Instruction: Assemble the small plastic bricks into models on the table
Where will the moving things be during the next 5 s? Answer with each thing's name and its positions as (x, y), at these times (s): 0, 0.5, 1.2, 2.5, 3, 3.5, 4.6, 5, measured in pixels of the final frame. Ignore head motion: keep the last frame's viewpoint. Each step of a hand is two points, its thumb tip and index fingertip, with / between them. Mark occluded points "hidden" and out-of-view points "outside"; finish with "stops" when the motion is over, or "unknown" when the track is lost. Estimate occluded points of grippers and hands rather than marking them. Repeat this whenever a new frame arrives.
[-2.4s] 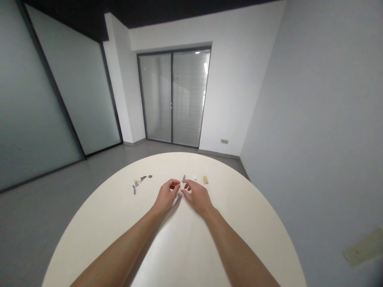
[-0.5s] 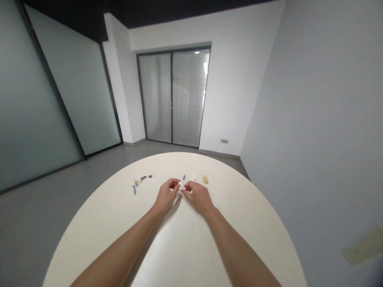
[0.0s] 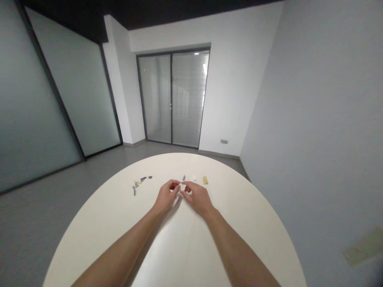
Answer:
right hand: (183, 192)/(181, 184) (184, 189)/(183, 183) (184, 190)/(185, 187) (183, 193)/(185, 192) (183, 193)/(184, 193) (183, 193)/(181, 186) (183, 189)/(183, 187) (184, 189)/(185, 190)

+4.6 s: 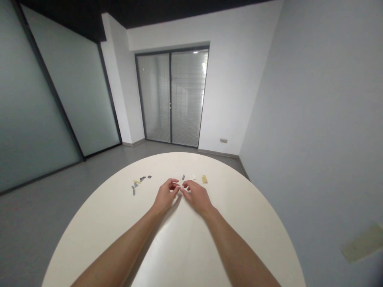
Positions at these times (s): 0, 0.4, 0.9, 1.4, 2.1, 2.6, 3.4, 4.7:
small white brick assembly: (181, 187) (181, 186) (182, 185) (182, 188) (181, 187) (182, 189) (181, 190) (195, 182)
left hand: (180, 186)/(179, 182) (181, 186)/(179, 182) (181, 185)/(181, 185) (181, 187)/(181, 185) (182, 186)/(181, 185) (181, 186)/(182, 187) stops
right hand: (182, 188)/(182, 187) (184, 189)/(184, 189) (185, 189)/(185, 188) (186, 190)/(184, 188) (185, 189)/(184, 188) (185, 190)/(183, 189) (183, 193)/(181, 192) (197, 185)/(196, 186)

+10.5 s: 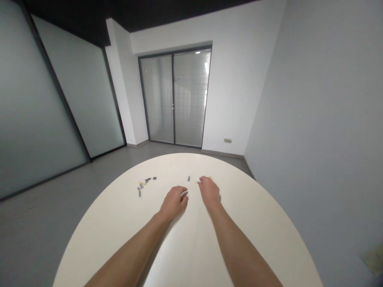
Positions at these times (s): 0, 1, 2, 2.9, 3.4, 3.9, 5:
small dark gray brick: (147, 181) (147, 181) (148, 182) (183, 189) (186, 191) (188, 195) (188, 193)
left hand: (186, 197)/(188, 191) (167, 187)/(159, 180) (164, 186)/(157, 181) (183, 191)/(187, 184) (185, 194)/(187, 193) stops
right hand: (200, 183)/(200, 181) (191, 188)/(190, 188) (190, 188)/(189, 188) (191, 190)/(190, 188) (192, 195)/(189, 190) (191, 196)/(189, 195) (191, 194)/(190, 194)

